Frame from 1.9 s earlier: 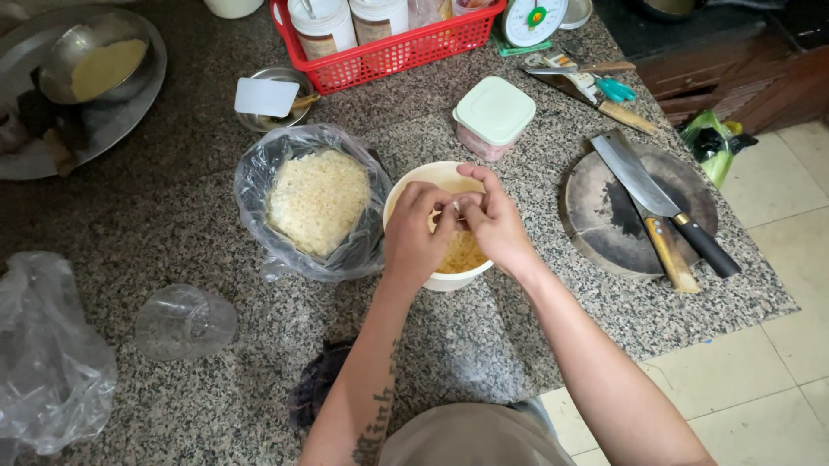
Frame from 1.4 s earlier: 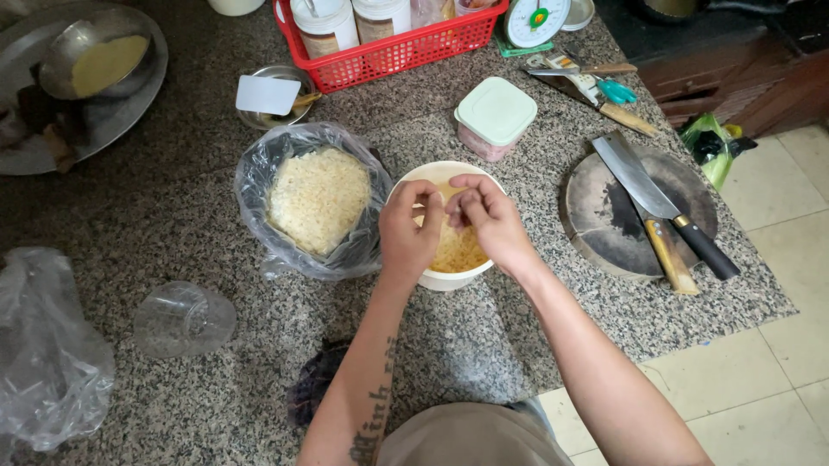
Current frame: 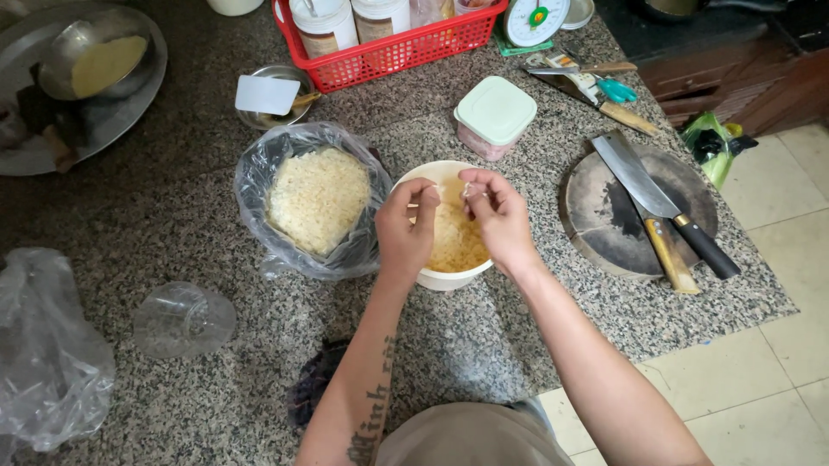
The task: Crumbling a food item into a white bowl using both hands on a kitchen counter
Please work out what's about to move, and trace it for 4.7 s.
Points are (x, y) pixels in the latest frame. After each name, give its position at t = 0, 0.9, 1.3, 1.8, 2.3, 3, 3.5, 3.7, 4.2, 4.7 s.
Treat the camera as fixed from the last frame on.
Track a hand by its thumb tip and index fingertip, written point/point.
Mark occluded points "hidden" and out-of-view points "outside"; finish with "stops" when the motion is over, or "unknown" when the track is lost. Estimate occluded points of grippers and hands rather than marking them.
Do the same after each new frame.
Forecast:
small pale food piece: (470, 189) (450, 197) (450, 193) (465, 186) (448, 200) (464, 188) (452, 195) (459, 193) stops
left hand: (428, 190)/(432, 186) (442, 196)/(439, 192) (447, 201)/(445, 200) (415, 193)/(421, 194) (445, 204)/(442, 203) (423, 191)/(427, 198) (440, 195)/(440, 193) (425, 190)/(431, 191) (452, 207)/(455, 194) (449, 201)/(443, 190)
right hand: (472, 190)/(465, 175) (454, 197)/(448, 199) (455, 194)/(453, 196) (477, 184)/(467, 193) (454, 196)/(451, 200) (475, 184)/(467, 192) (463, 190)/(456, 200) (472, 186)/(460, 195) (462, 205)/(460, 171) (462, 200)/(463, 172)

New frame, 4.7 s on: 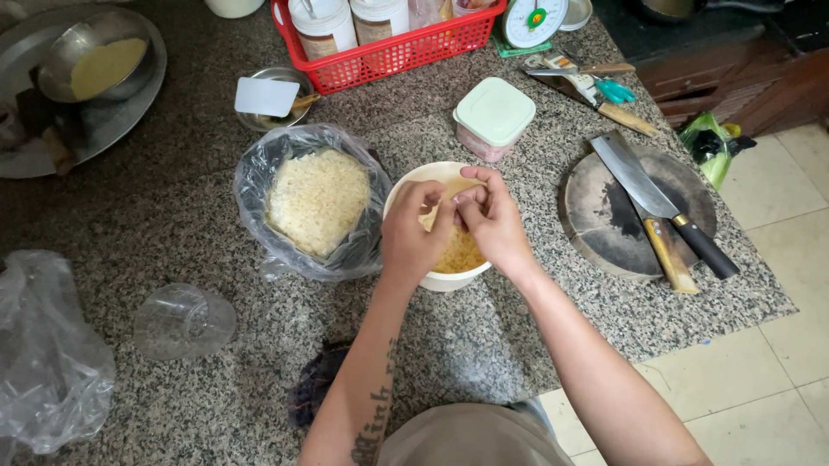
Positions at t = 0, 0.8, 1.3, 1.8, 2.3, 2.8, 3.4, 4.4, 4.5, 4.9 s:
left hand: (448, 202)/(442, 190) (432, 197)/(435, 187) (447, 204)/(445, 200) (443, 198)/(439, 195) (452, 202)/(445, 197) (454, 205)/(454, 197) (430, 192)/(436, 191) (435, 195)/(435, 195) (438, 195)/(437, 193) (421, 189)/(427, 188)
right hand: (461, 200)/(462, 173) (475, 180)/(453, 180) (463, 193)/(454, 171) (459, 196)/(459, 175) (463, 196)/(460, 172) (463, 198)/(457, 175) (471, 189)/(459, 177) (465, 193)/(459, 190) (464, 193)/(457, 186) (461, 192)/(454, 198)

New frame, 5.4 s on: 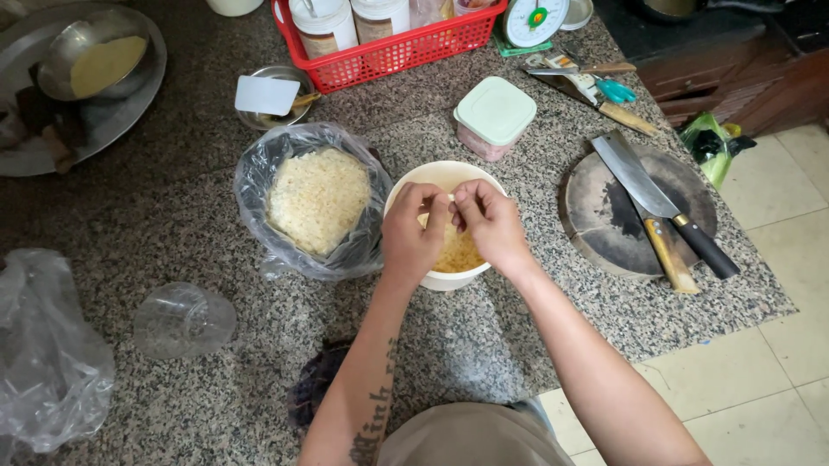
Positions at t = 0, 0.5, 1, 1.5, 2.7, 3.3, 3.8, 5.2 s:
small pale food piece: (451, 197) (466, 186) (449, 197) (451, 195) (460, 193) (468, 201) (457, 198) (446, 196)
left hand: (441, 195)/(441, 197) (420, 187)/(427, 189) (442, 194)/(441, 195) (440, 196)/(440, 196) (429, 195)/(429, 197) (434, 194)/(429, 185) (450, 205)/(451, 196) (431, 192)/(435, 193)
right hand: (461, 192)/(454, 200) (478, 183)/(468, 186) (457, 193)/(450, 199) (456, 195)/(452, 194) (469, 190)/(460, 194) (451, 205)/(458, 193) (461, 204)/(459, 179) (458, 197)/(449, 191)

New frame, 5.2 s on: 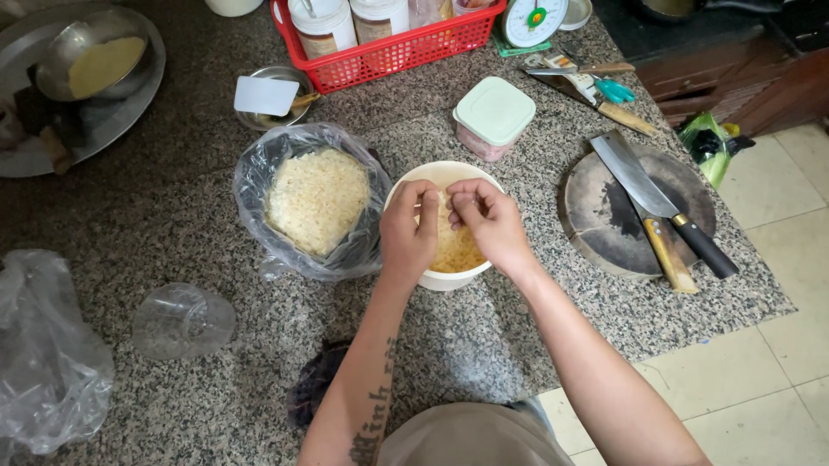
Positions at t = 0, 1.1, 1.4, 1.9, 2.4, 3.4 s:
small pale food piece: (446, 195) (448, 193) (457, 189) (447, 195) (465, 186) (458, 198)
left hand: (430, 192)/(434, 192) (447, 200)/(444, 199) (428, 194)/(431, 194) (437, 194)/(439, 195) (418, 189)/(425, 189) (437, 198)/(432, 191)
right hand: (458, 196)/(449, 190) (455, 195)/(451, 200) (466, 191)/(459, 197) (458, 195)/(450, 195) (473, 186)/(466, 191) (471, 202)/(459, 174)

